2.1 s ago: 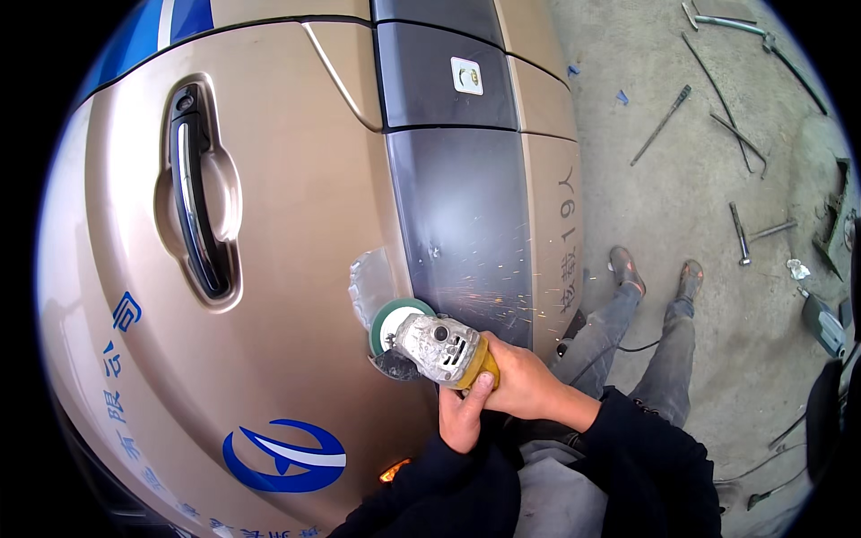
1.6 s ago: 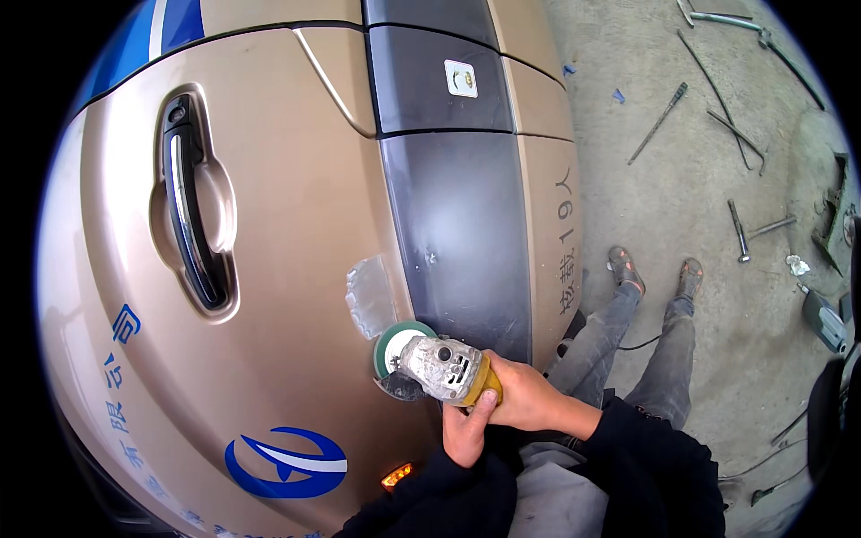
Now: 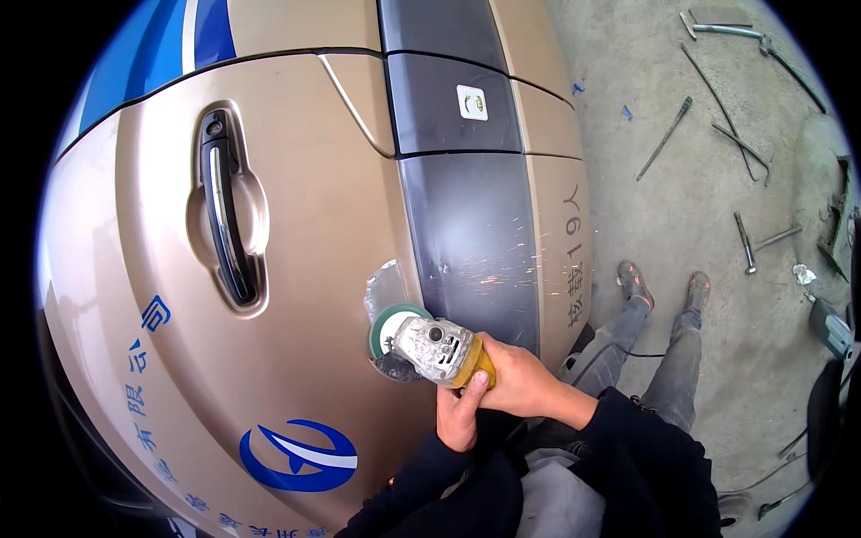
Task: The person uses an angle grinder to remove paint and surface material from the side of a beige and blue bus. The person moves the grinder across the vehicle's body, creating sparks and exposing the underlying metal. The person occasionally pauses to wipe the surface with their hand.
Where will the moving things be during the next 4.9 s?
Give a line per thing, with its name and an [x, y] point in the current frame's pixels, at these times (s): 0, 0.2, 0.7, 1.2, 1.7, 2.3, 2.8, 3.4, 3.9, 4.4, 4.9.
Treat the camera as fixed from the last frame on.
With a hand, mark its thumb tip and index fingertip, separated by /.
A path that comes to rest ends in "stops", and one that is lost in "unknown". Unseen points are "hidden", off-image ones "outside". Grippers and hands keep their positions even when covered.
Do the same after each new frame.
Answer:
yellow and silver angle grinder: [445, 352] [444, 333] [445, 333] [447, 329] [452, 308] [624, 286] [645, 338] [650, 365] [663, 362] [650, 357] [646, 347]
left hand: [481, 374]/[475, 347] [479, 365]/[469, 336] [479, 355]/[472, 326] [479, 346]/[471, 317] [484, 334]/[477, 306] [407, 265]/[368, 205] [423, 403]/[407, 351] [391, 330]/[361, 272] [395, 387]/[375, 335] [388, 364]/[355, 312] [336, 340]/[278, 299]
right hand: [465, 390]/[470, 348] [464, 381]/[467, 336] [465, 373]/[472, 329] [461, 362]/[472, 323] [467, 357]/[475, 312] [606, 337]/[623, 289] [631, 387]/[652, 334] [626, 403]/[652, 362] [646, 403]/[666, 363] [635, 395]/[651, 359] [631, 387]/[647, 344]

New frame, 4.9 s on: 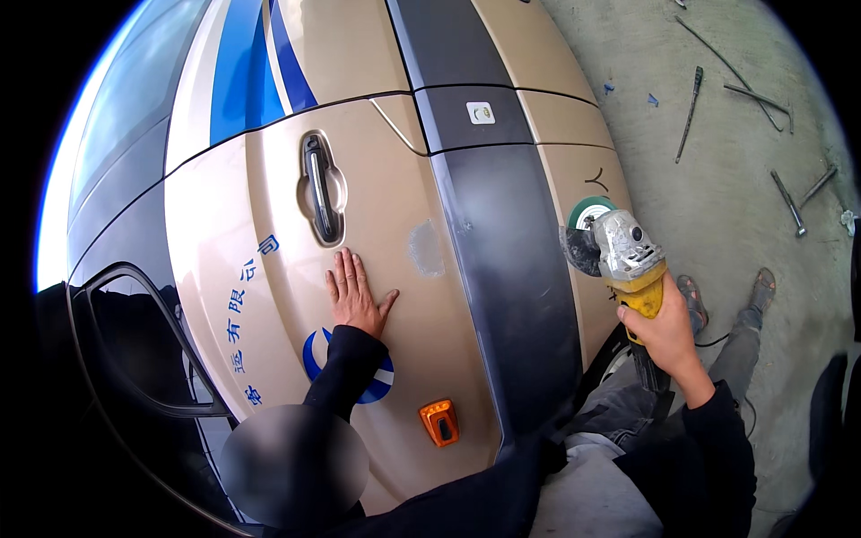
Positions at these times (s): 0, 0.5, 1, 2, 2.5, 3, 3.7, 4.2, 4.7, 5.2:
yellow and silver angle grinder: [632, 269] [637, 276] [568, 286] [542, 253] [600, 189] [623, 180] [606, 198] [531, 235] [525, 235] [523, 237]
left hand: [393, 289]/[353, 254] [431, 285]/[396, 247] [589, 333]/[591, 315] [558, 273]/[561, 263] [515, 230]/[490, 189] [502, 244]/[478, 203] [529, 337]/[514, 292] [549, 242]/[555, 234] [546, 233]/[548, 224] [546, 235]/[549, 228]
right hand: [623, 308]/[637, 269] [627, 317]/[642, 283] [569, 319]/[591, 291] [550, 280]/[560, 249] [590, 219]/[599, 192] [616, 213]/[628, 183] [604, 233]/[616, 204] [539, 261]/[550, 234] [541, 252]/[546, 225] [542, 254]/[543, 229]

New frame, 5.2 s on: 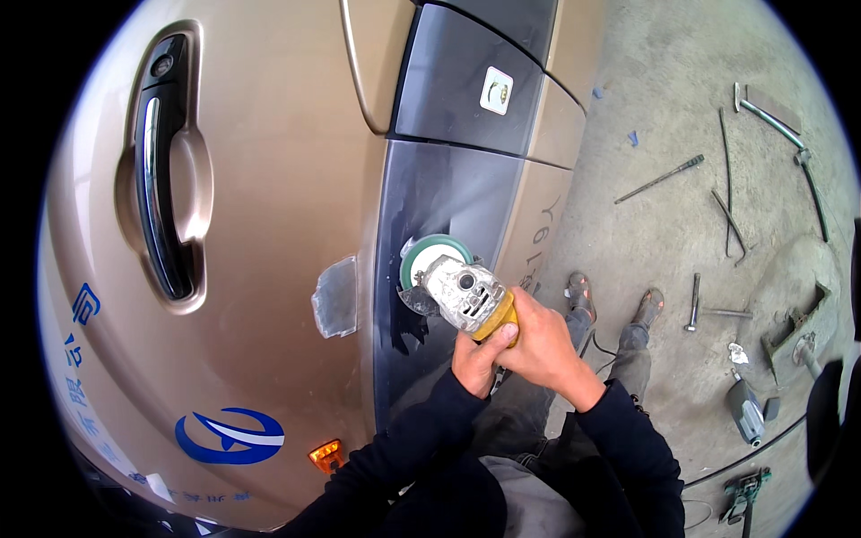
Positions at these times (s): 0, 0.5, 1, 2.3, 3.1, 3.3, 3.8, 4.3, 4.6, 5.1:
yellow and silver angle grinder: [474, 300] [473, 298] [465, 325] [455, 339] [452, 332] [449, 338] [444, 341] [445, 330] [448, 327] [455, 340]
left hand: [510, 327]/[506, 298] [505, 330]/[502, 302] [500, 345]/[495, 318] [489, 360]/[486, 335] [483, 360]/[480, 337] [483, 363]/[478, 339] [478, 365]/[474, 341] [480, 363]/[473, 336] [482, 360]/[476, 333] [486, 361]/[481, 336]
right hand: [492, 339]/[504, 305] [483, 342]/[498, 306] [478, 357]/[489, 318] [468, 369]/[481, 332] [461, 371]/[473, 336] [461, 371]/[472, 338] [456, 373]/[468, 338] [455, 370]/[467, 337] [457, 368]/[470, 332] [464, 369]/[477, 337]

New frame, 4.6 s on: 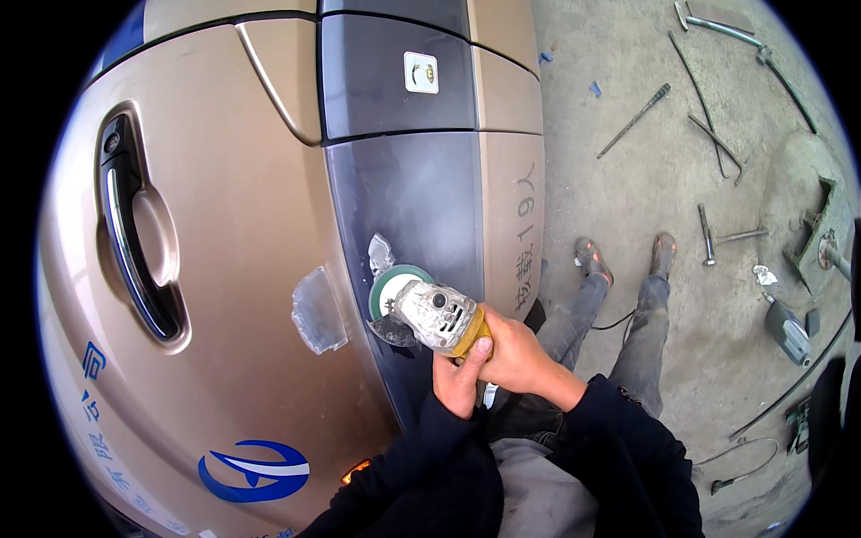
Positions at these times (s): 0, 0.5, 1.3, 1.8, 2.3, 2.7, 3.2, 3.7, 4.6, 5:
yellow and silver angle grinder: [444, 319] [455, 331] [451, 305] [451, 312] [452, 311] [451, 305] [442, 290] [437, 285] [644, 279] [668, 300]
left hand: [485, 343]/[475, 318] [491, 344]/[481, 320] [488, 331]/[478, 306] [489, 330]/[478, 306] [489, 330]/[480, 307] [489, 325]/[478, 301] [480, 316]/[473, 292] [476, 311]/[469, 288] [457, 220]/[457, 161] [449, 325]/[460, 271]
right hand: [464, 358]/[468, 318] [471, 358]/[478, 322] [466, 346]/[474, 310] [466, 346]/[474, 309] [471, 343]/[478, 310] [465, 340]/[475, 305] [457, 330]/[467, 293] [456, 326]/[463, 287] [627, 313]/[642, 279] [650, 334]/[665, 301]

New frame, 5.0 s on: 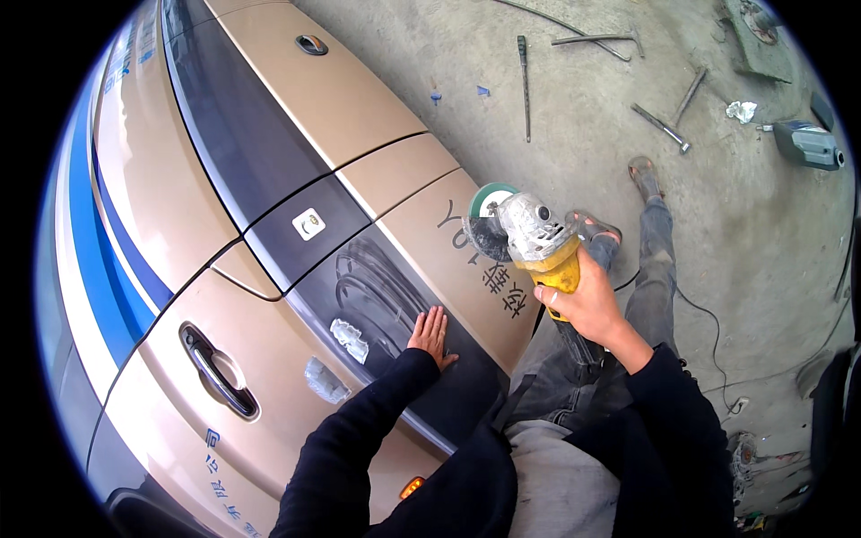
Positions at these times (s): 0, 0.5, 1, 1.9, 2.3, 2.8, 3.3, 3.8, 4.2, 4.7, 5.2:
yellow and silver angle grinder: [545, 246] [549, 252] [553, 244] [541, 187] [537, 212] [531, 216] [454, 262] [482, 219] [535, 262] [584, 279] [592, 279]
left hand: [456, 355]/[442, 312] [416, 296]/[388, 259] [419, 319]/[399, 278] [416, 288]/[396, 251] [398, 271]/[373, 234] [430, 322]/[409, 279] [471, 317]/[474, 300] [382, 280]/[348, 248] [395, 270]/[358, 239] [427, 322]/[394, 290] [369, 264]/[325, 248]
right hand: [537, 289]/[549, 248] [542, 290]/[554, 248] [547, 286]/[559, 244] [531, 248]/[540, 218] [523, 256]/[537, 217] [523, 260]/[530, 227] [454, 294]/[465, 262] [477, 254]/[484, 230] [531, 297]/[535, 260] [578, 316]/[581, 279] [585, 319]/[590, 284]

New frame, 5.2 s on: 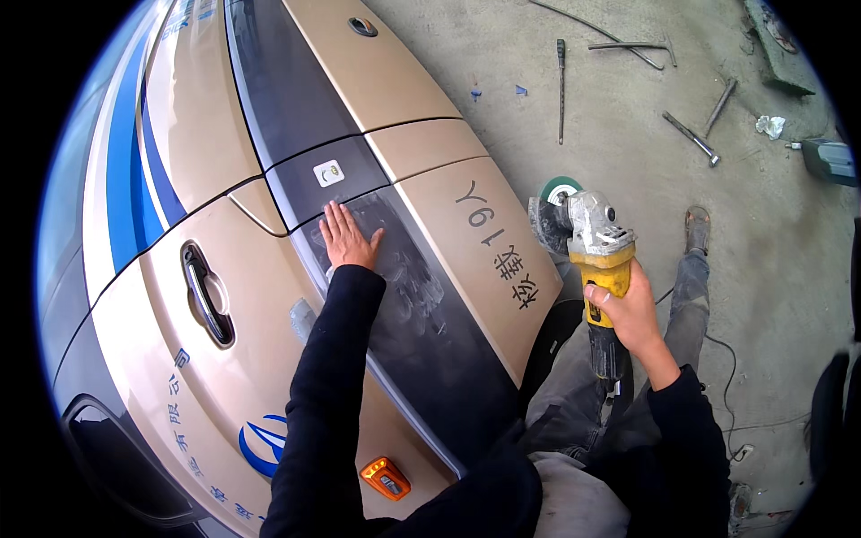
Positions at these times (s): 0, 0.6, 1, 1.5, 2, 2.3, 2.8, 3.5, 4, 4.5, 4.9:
yellow and silver angle grinder: [600, 249] [606, 273] [634, 265] [619, 275] [622, 274] [619, 273] [617, 264] [594, 260] [485, 284] [468, 301] [466, 300]
left hand: [381, 228]/[342, 204] [466, 322]/[443, 283] [460, 338]/[444, 295] [444, 291]/[417, 251] [451, 316]/[431, 275] [450, 309]/[427, 268] [430, 290]/[413, 249] [458, 335]/[440, 292] [493, 322]/[507, 314] [482, 303]/[487, 302] [481, 302]/[488, 301]
right hand: [589, 291]/[598, 257] [596, 310]/[607, 275] [619, 306]/[630, 269] [606, 314]/[617, 278] [612, 315]/[626, 277] [609, 313]/[621, 275] [605, 306]/[620, 267] [590, 301]/[602, 262] [487, 315]/[500, 292] [476, 326]/[483, 304] [475, 323]/[481, 299]

